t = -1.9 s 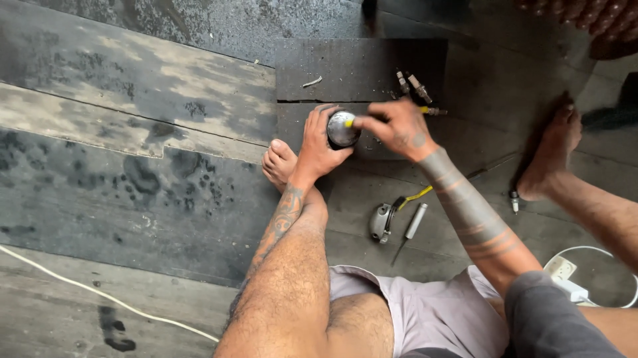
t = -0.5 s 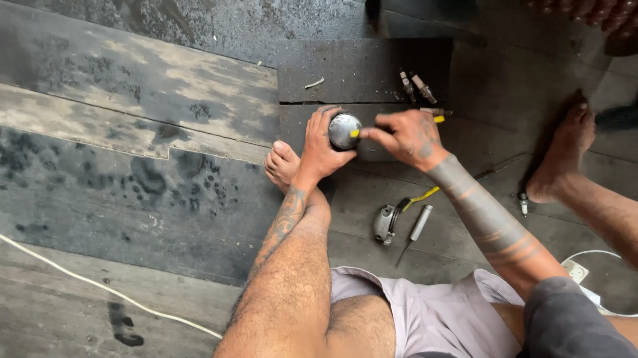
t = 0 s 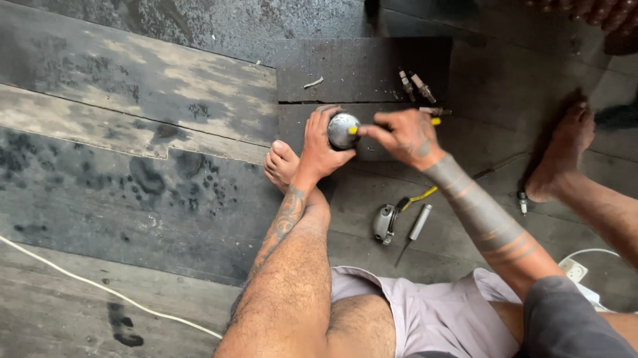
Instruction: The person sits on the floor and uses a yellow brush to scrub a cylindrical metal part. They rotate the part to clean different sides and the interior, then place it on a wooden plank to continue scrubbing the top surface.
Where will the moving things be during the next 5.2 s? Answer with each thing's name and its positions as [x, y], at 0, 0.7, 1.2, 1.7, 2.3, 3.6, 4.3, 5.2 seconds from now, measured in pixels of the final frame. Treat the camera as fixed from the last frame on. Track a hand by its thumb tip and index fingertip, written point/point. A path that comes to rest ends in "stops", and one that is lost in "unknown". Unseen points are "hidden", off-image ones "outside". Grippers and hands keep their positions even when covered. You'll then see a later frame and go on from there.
yellow wire brush: [395, 125] [389, 134] [395, 126] [396, 132] [399, 122] [390, 130] [401, 124] [405, 139]
right hand: [362, 122]/[390, 134] [356, 136]/[383, 140] [362, 131]/[391, 134] [362, 135]/[391, 140] [364, 129]/[392, 134] [359, 126]/[388, 137] [366, 121]/[391, 134] [368, 128]/[393, 144]

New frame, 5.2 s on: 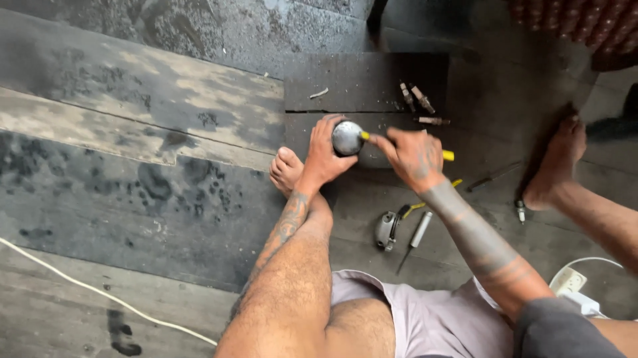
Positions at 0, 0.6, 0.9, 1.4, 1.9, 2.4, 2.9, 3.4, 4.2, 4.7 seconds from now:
yellow wire brush: [408, 146] [406, 154] [406, 156] [401, 141] [403, 156] [402, 147] [401, 150] [404, 149] [400, 145] [397, 160]
right hand: [373, 136]/[396, 151] [373, 138]/[396, 155] [372, 142]/[395, 157] [368, 132]/[390, 150] [370, 142]/[391, 158] [368, 137]/[392, 155] [368, 138]/[390, 155] [370, 138]/[393, 154] [367, 134]/[389, 152] [364, 144]/[385, 160]

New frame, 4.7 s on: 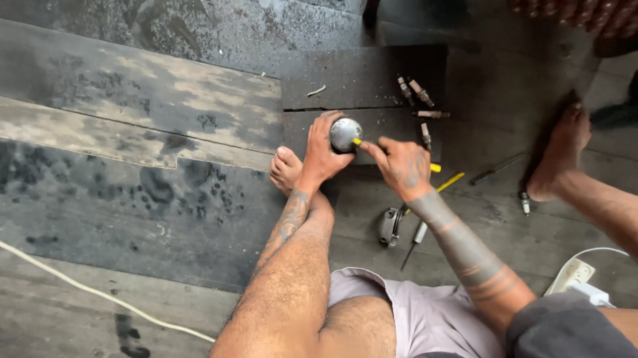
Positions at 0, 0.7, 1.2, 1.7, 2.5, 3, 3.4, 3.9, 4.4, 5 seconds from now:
cylindrical metal piston: [346, 135] [345, 135] [345, 134] [345, 136] [346, 136] [344, 133] [344, 133] [343, 137] [409, 212] outside
yellow wire brush: [397, 155] [398, 148] [403, 143] [404, 139] [407, 150] [404, 135] [406, 148] [446, 136] outside outside
left hand: [353, 157]/[345, 118] [354, 156]/[345, 118] [354, 156]/[345, 118] [355, 156]/[344, 118] [354, 157]/[344, 118] [354, 156]/[344, 117] [353, 154]/[344, 116] [355, 155]/[343, 118] [432, 258]/[448, 179] outside
right hand: [363, 140]/[385, 156] [366, 132]/[387, 151] [369, 130]/[388, 150] [372, 127]/[392, 148] [372, 134]/[394, 151] [368, 128]/[392, 144] [370, 137]/[393, 152] [407, 127]/[430, 143] [577, 85]/[630, 77] outside

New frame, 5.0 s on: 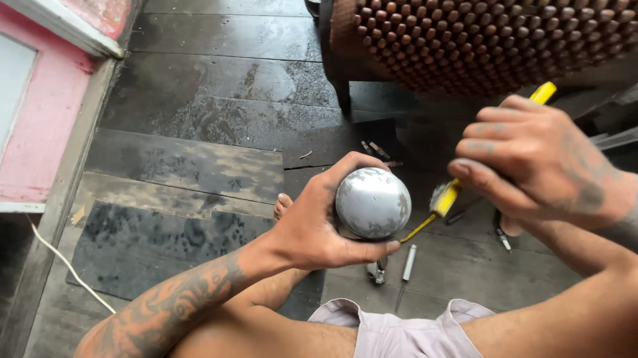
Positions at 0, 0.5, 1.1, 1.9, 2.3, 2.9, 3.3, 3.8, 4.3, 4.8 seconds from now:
cylindrical metal piston: [373, 203] [408, 195] [422, 182] [420, 187] [417, 191] [416, 195] [415, 201] [419, 199] [419, 191] [416, 183]
yellow wire brush: [493, 149] [505, 171] [562, 106] [520, 119] [485, 145] [492, 125] [476, 153] [497, 119] [494, 120] [491, 130]
left hand: [395, 245]/[386, 175] [414, 233]/[430, 171] [435, 225]/[439, 166] [428, 226]/[438, 177] [427, 227]/[435, 180] [420, 229]/[430, 182] [416, 232]/[429, 184] [417, 233]/[431, 182] [421, 225]/[431, 174] [428, 220]/[425, 169]
right hand: [455, 165]/[486, 174] [447, 195]/[497, 195] [475, 119]/[506, 143] [443, 131]/[478, 156] [431, 144]/[468, 163] [429, 139]/[471, 154] [420, 157]/[462, 173] [430, 131]/[472, 147] [430, 142]/[474, 154] [434, 137]/[476, 157]

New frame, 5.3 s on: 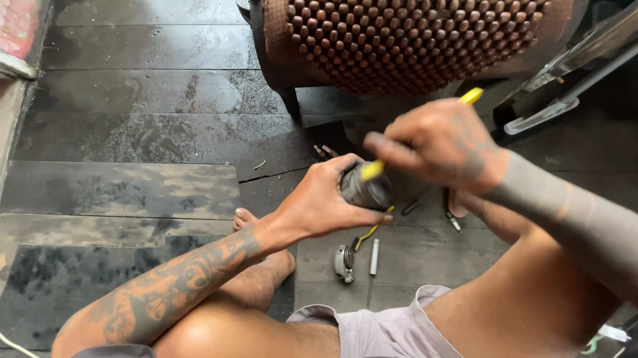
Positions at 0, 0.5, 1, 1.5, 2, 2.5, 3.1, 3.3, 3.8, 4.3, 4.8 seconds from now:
cylindrical metal piston: [366, 187] [368, 187] [367, 189] [364, 183] [356, 175] [340, 169] [336, 166] [334, 172] [337, 174] [349, 181] [349, 185]
yellow wire brush: [421, 133] [418, 130] [420, 129] [426, 131] [425, 133] [422, 137] [424, 120] [411, 138] [421, 128] [421, 120] [419, 121]
left hand: [384, 221]/[368, 179] [386, 219]/[372, 181] [387, 226]/[372, 186] [369, 216]/[365, 183] [370, 210]/[362, 170] [362, 206]/[351, 158] [361, 197]/[345, 150] [360, 202]/[344, 155] [360, 206]/[345, 160] [367, 215]/[356, 167] [364, 220]/[357, 173]
right hand: [375, 141]/[411, 156] [368, 142]/[409, 156] [369, 143]/[410, 155] [369, 148]/[404, 158] [372, 144]/[411, 156] [370, 138]/[401, 156] [377, 119]/[399, 139] [367, 132]/[394, 152] [366, 135]/[397, 146] [362, 139]/[392, 150] [359, 140]/[391, 155]

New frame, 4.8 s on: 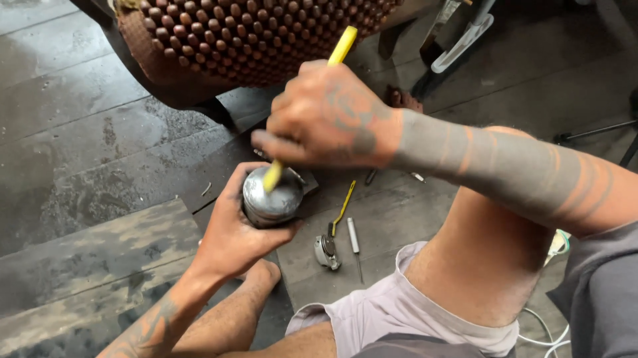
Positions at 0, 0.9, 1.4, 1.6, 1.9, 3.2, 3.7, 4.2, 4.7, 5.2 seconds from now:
cylindrical metal piston: [272, 196] [282, 200] [287, 205] [287, 208] [294, 212] [292, 208] [294, 205] [294, 209] [291, 202] [330, 180]
yellow wire brush: [309, 109] [304, 141] [304, 148] [308, 149] [302, 153] [308, 121] [312, 126] [312, 141] [314, 145] [351, 119]
left hand: [300, 225]/[276, 180] [303, 227]/[287, 182] [302, 233]/[295, 187] [301, 235]/[294, 188] [305, 241]/[303, 194] [302, 243]/[298, 190] [301, 239]/[296, 189] [300, 242]/[296, 194] [302, 233]/[295, 183] [328, 217]/[328, 170]
right hand: [251, 153]/[297, 153] [262, 162]/[303, 158] [260, 172]/[304, 163] [261, 175]/[308, 166] [259, 175]/[303, 168] [264, 164]/[305, 161] [270, 167]/[311, 164] [268, 180]/[309, 176] [274, 181]/[316, 174] [338, 177]/[361, 153]

